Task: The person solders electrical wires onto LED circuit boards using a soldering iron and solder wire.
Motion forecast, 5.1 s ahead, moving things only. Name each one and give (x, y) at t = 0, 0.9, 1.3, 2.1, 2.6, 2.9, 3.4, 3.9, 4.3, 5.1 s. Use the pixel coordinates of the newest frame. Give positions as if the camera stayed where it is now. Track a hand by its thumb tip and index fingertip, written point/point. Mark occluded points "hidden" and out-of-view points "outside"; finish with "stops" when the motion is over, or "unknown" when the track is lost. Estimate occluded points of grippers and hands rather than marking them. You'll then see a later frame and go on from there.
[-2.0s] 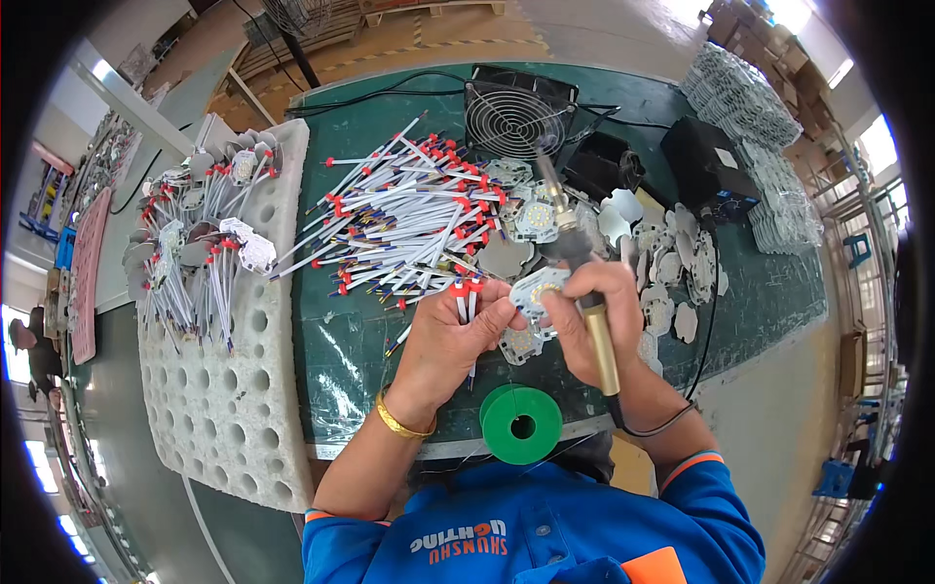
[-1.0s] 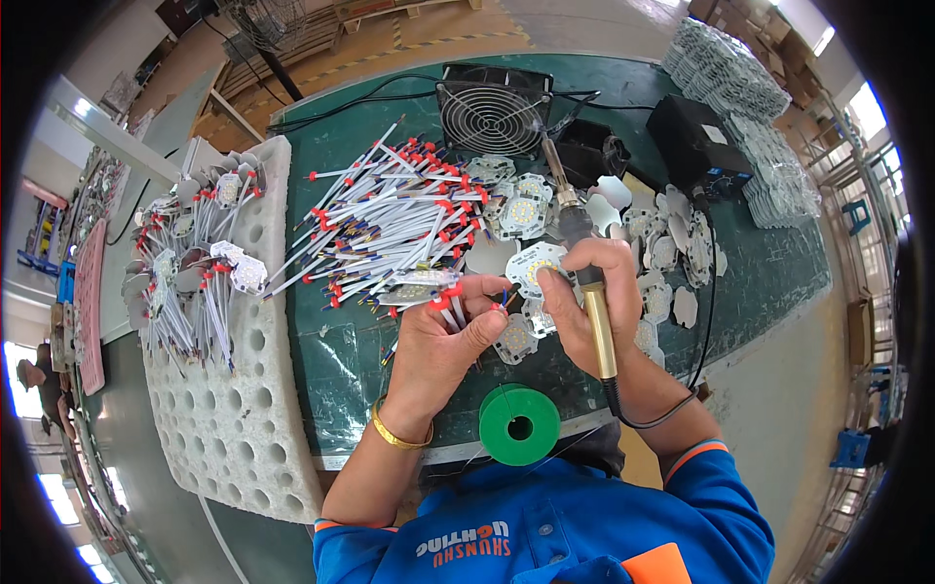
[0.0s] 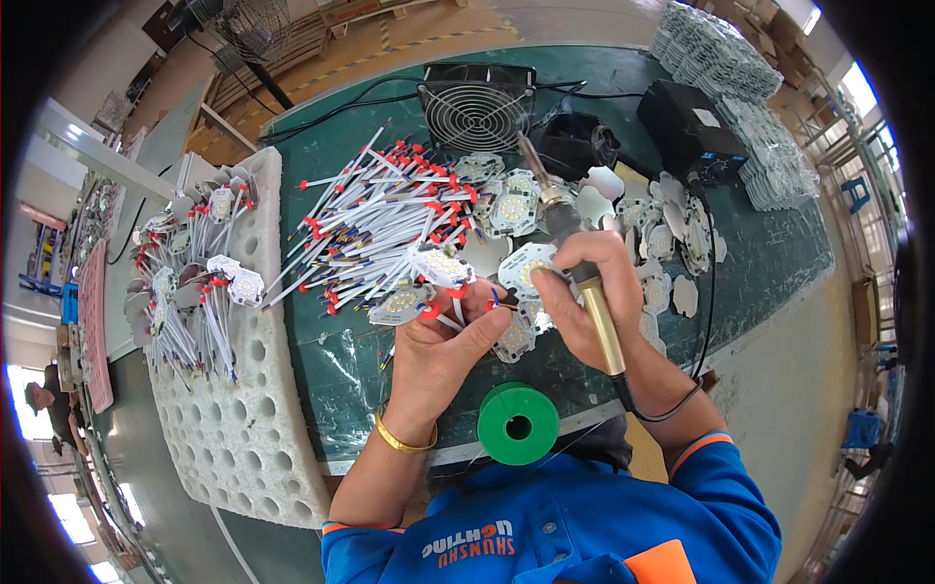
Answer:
soldering iron with gold handle: (577, 260) (572, 289) (633, 349) (595, 450) (593, 442) (598, 437) (610, 405) (557, 322) (555, 330) (567, 334)
bunch of wired LED boards: (435, 292) (428, 324) (413, 360) (417, 382) (418, 378) (417, 372) (419, 363) (429, 342) (436, 345) (441, 344)
white LED circuit board: (527, 269) (514, 301) (496, 332) (505, 350) (505, 346) (503, 337) (502, 336) (514, 340) (513, 344) (524, 350)
left hand: (501, 311)/(489, 300) (497, 335)/(477, 308) (478, 365)/(464, 354) (485, 384)/(472, 369) (486, 380)/(471, 366) (486, 375)/(475, 366) (481, 375)/(475, 362) (485, 357)/(486, 334) (496, 371)/(485, 353) (503, 370)/(472, 373)
right hand: (544, 273)/(565, 261) (529, 312)/(552, 290) (585, 413)/(611, 396) (587, 464)/(578, 472) (585, 457)/(571, 463) (588, 441)/(574, 448) (612, 414)/(595, 422) (527, 336)/(538, 326) (526, 343)/(536, 338) (532, 349)/(553, 350)

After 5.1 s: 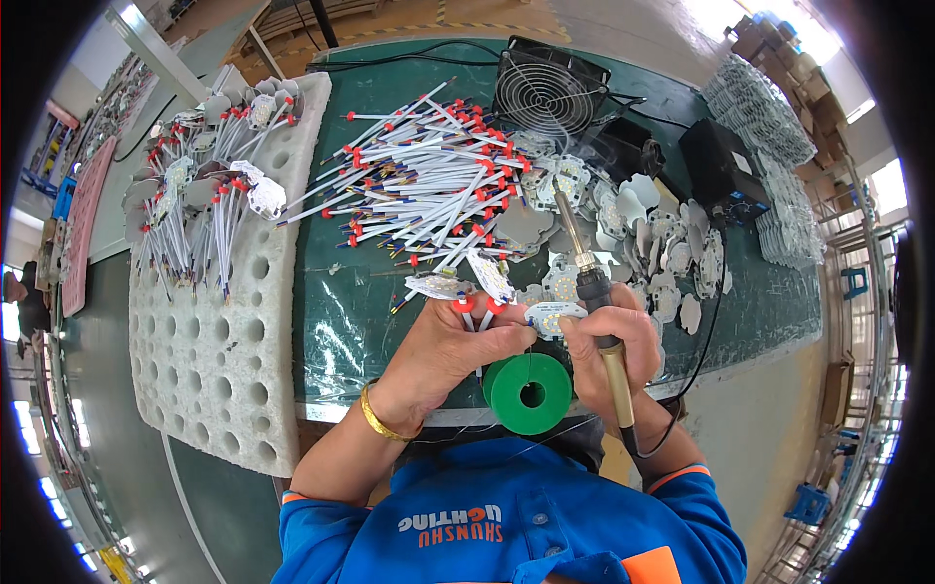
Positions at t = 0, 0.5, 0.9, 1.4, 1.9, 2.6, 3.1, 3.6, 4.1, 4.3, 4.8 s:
soldering iron with gold handle: (599, 310) (647, 378) (630, 426) (625, 410) (643, 376) (608, 313) (596, 295) (604, 273) (543, 229) (525, 223) (616, 216)
bunch of wired LED boards: (470, 295) (463, 310) (471, 320) (472, 317) (476, 303) (476, 284) (480, 277) (487, 300) (398, 249) (429, 222) (446, 223)
white LED circuit board: (554, 317) (549, 340) (555, 351) (558, 348) (556, 341) (561, 335) (552, 329) (549, 356) hidden hidden hidden
left hand: (528, 334)/(496, 331) (518, 352)/(509, 311) (523, 361)/(521, 332) (524, 355)/(521, 329) (521, 346)/(522, 334) (530, 319)/(536, 308) (520, 301)/(529, 317) (523, 335)/(523, 353) (446, 242)/(453, 233) (463, 236)/(462, 223) (486, 238)/(488, 231)
right hand: (561, 318)/(584, 321) (628, 435)/(642, 400) (626, 434)/(619, 445) (624, 423)/(611, 427) (633, 398)/(635, 386) (575, 333)/(595, 322) (558, 312)/(580, 297) (572, 286)/(584, 270) (538, 246)/(534, 232) (529, 240)/(526, 231) (581, 227)/(596, 211)

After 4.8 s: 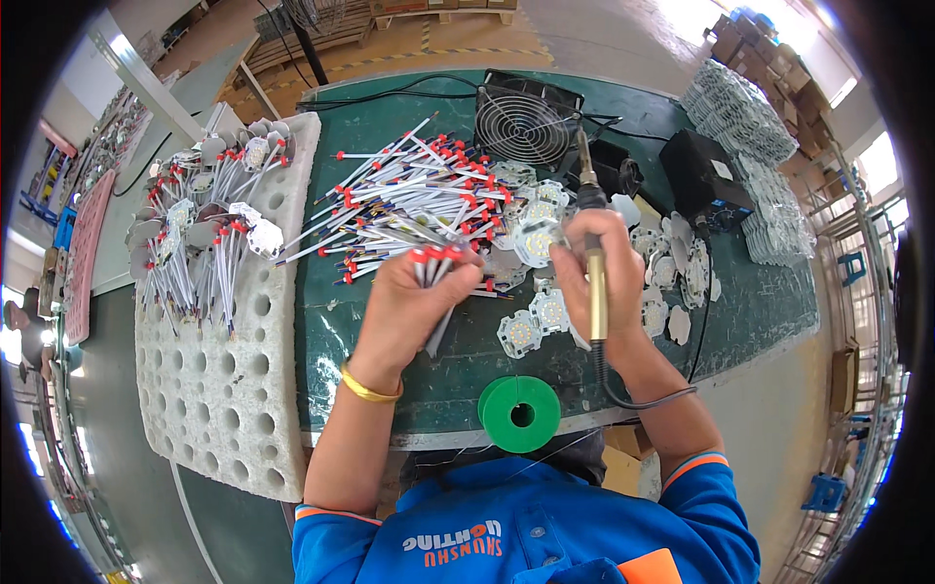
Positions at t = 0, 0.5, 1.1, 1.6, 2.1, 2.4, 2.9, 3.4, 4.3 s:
soldering iron with gold handle: (593, 241) (607, 252) (593, 262) (589, 264) (584, 271) (648, 318) (609, 449) (595, 449) (599, 437)
bunch of wired LED boards: (434, 258) (459, 271) (465, 278) (459, 279) (453, 287) (437, 321) (443, 357) (441, 358) (444, 350)
white LED circuit board: (539, 242) (552, 245) (532, 265) (531, 262) (529, 273) (520, 312) (528, 348) (525, 347) (524, 340)
left hand: (472, 271)/(474, 264) (493, 277)/(504, 273) (498, 286)/(514, 292) (512, 291)/(508, 284) (510, 302)/(504, 287) (497, 338)/(488, 334) (507, 372)/(499, 381) (503, 376)/(495, 382) (502, 367)/(500, 367)
right hand: (561, 254)/(573, 238) (554, 264)/(587, 240) (547, 276)/(575, 256) (546, 279)/(572, 254) (538, 288)/(569, 262) (598, 369)/(622, 336) (606, 462)/(597, 462) (589, 463)/(576, 464) (600, 438)/(590, 444)

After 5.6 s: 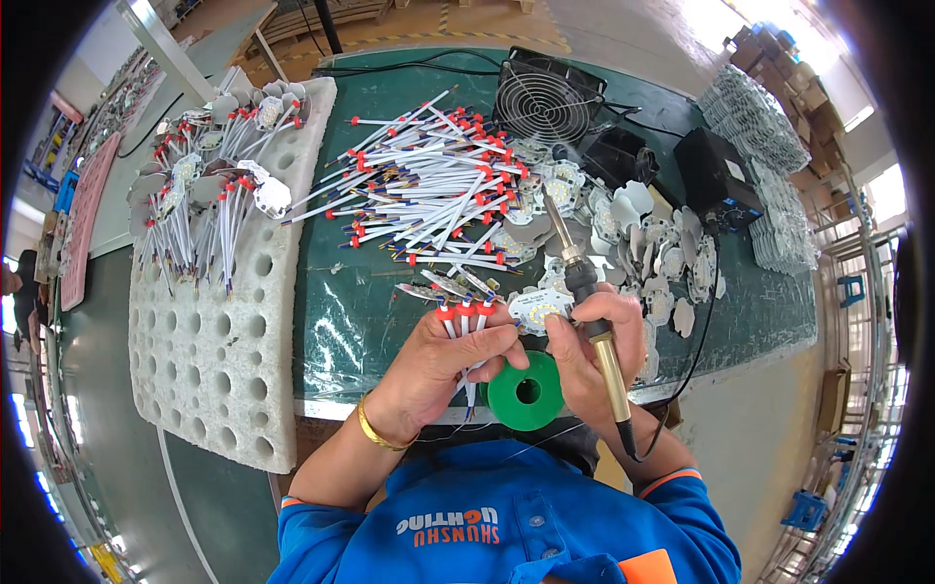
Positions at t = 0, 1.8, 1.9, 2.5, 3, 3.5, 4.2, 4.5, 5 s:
soldering iron with gold handle: (592, 314) (589, 349) (620, 294) (627, 174) (724, 264) (702, 323) (674, 319) (657, 318) (678, 310)
bunch of wired LED boards: (462, 305) (474, 310) (473, 305) (444, 202) (469, 189) (482, 162) (480, 166) (480, 172) (480, 185)
white LED circuit board: (539, 310) hidden hidden (525, 199) (573, 211) (598, 196) (600, 197) (594, 201) (572, 218)
left hand: (503, 328)/(512, 319) (513, 340)/(500, 339) (511, 339)/(495, 338) (485, 207)/(492, 214) (530, 211)/(536, 210) (547, 193)/(555, 199) (546, 205)/(555, 228) (538, 208)/(554, 217) (530, 216)/(538, 217)
right hand: (548, 319)/(576, 315) (534, 383)/(560, 414) (554, 348)/(591, 374) (554, 174)/(594, 143) (688, 331)/(688, 281) (686, 359)/(699, 326) (658, 339)/(666, 337) (647, 342)/(646, 339) (659, 329)/(670, 321)

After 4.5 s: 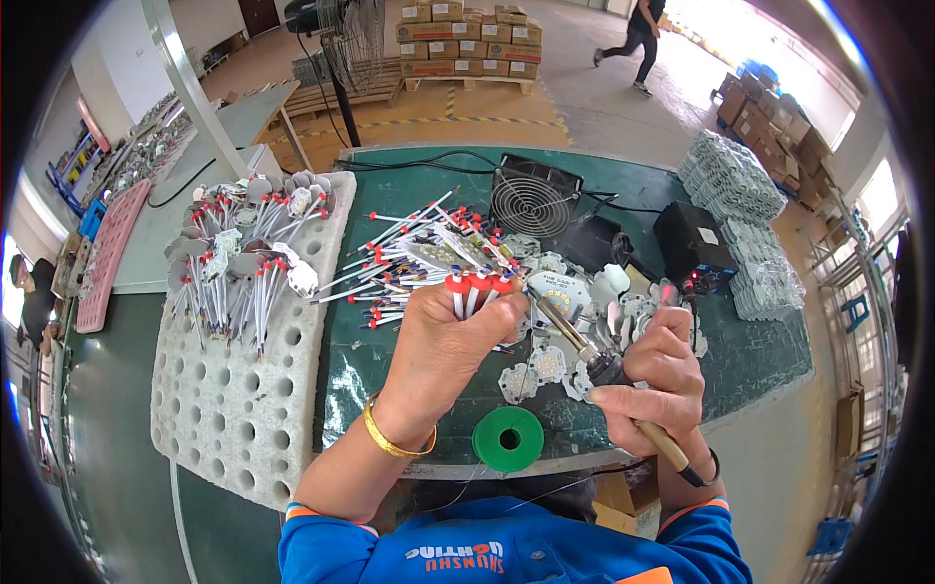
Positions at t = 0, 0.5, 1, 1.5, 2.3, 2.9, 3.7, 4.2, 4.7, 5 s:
soldering iron with gold handle: (614, 380) (630, 371) (612, 335) (598, 334) (582, 355) (572, 353) (575, 358) (589, 360) (575, 333) (558, 341)
bunch of wired LED boards: (470, 276) (473, 284) (496, 308) (496, 316) (362, 352) (155, 333) (185, 306) stops
white LED circuit board: (557, 293) (544, 307) (563, 334) (555, 356) hidden hidden hidden hidden hidden hidden
white LED circuit board: hidden hidden hidden hidden hidden (550, 358) (551, 355) (561, 360) (531, 345) (520, 351)
left hand: (513, 302)/(526, 308) (511, 308)/(518, 307) (531, 325)/(542, 327) (523, 340)/(529, 347) (394, 360)/(405, 359) (177, 335)/(175, 325) (184, 326)/(170, 313) (181, 331)/(166, 319) (325, 331)/(331, 313) (500, 356)/(506, 349)
right hand: (610, 401)/(600, 395) (620, 389)/(619, 380) (575, 335)/(589, 329) (567, 346)/(583, 333) (560, 359)/(564, 347) (560, 380)/(562, 353) (559, 379)/(564, 352) (565, 380)/(577, 355) (526, 367)/(558, 336) (521, 375)/(544, 349)

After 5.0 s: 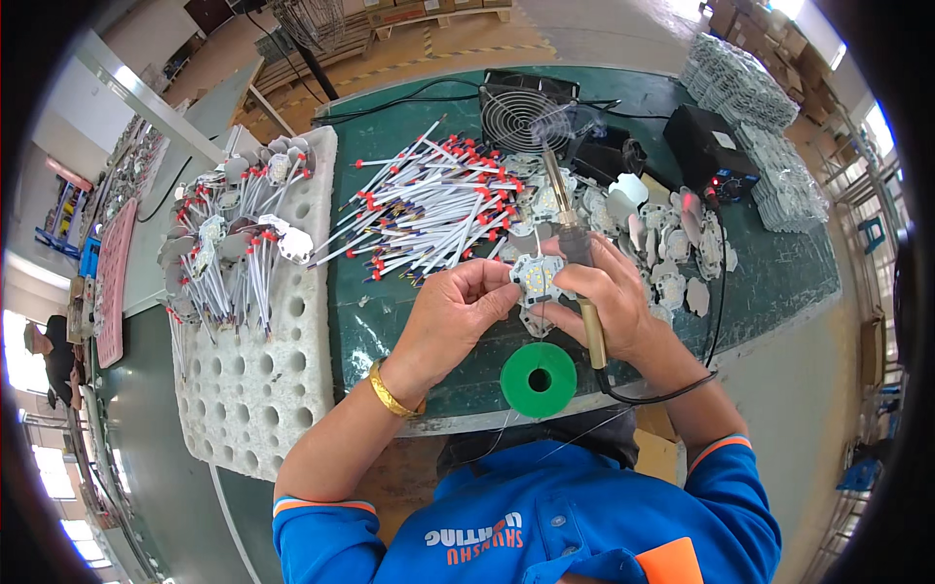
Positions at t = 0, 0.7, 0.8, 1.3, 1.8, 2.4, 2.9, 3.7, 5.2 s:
soldering iron with gold handle: (579, 263) (616, 252) (609, 254) (609, 252) (621, 256) (613, 269) (609, 260) (597, 267) (662, 327)
white LED circuit board: (538, 279) (572, 266) (568, 267) (572, 268) (575, 255) (570, 265) (567, 262) (553, 279) (524, 199)
white wire with red clip: hidden hidden hidden (480, 195) (521, 296) (518, 297) (521, 295) (513, 303) (500, 262)
thin solder wire strand: (522, 299) (533, 276) (533, 276) (533, 276) (508, 282) (508, 284) (503, 285) (499, 293) hidden
left hand: (516, 288)/(522, 279) (513, 268)/(514, 268) (477, 226)/(476, 222) (482, 200)/(471, 189) (535, 265)/(544, 274) (532, 267)/(539, 276) (538, 278)/(540, 274) (538, 302)/(541, 293) (521, 245)/(520, 243)
right hand: (543, 306)/(563, 273) (581, 261)/(600, 246) (579, 261)/(597, 247) (583, 269)/(602, 256) (586, 256)/(611, 247) (584, 266)/(603, 261) (581, 261)/(597, 252) (568, 283)/(581, 260) (662, 386)/(660, 340)

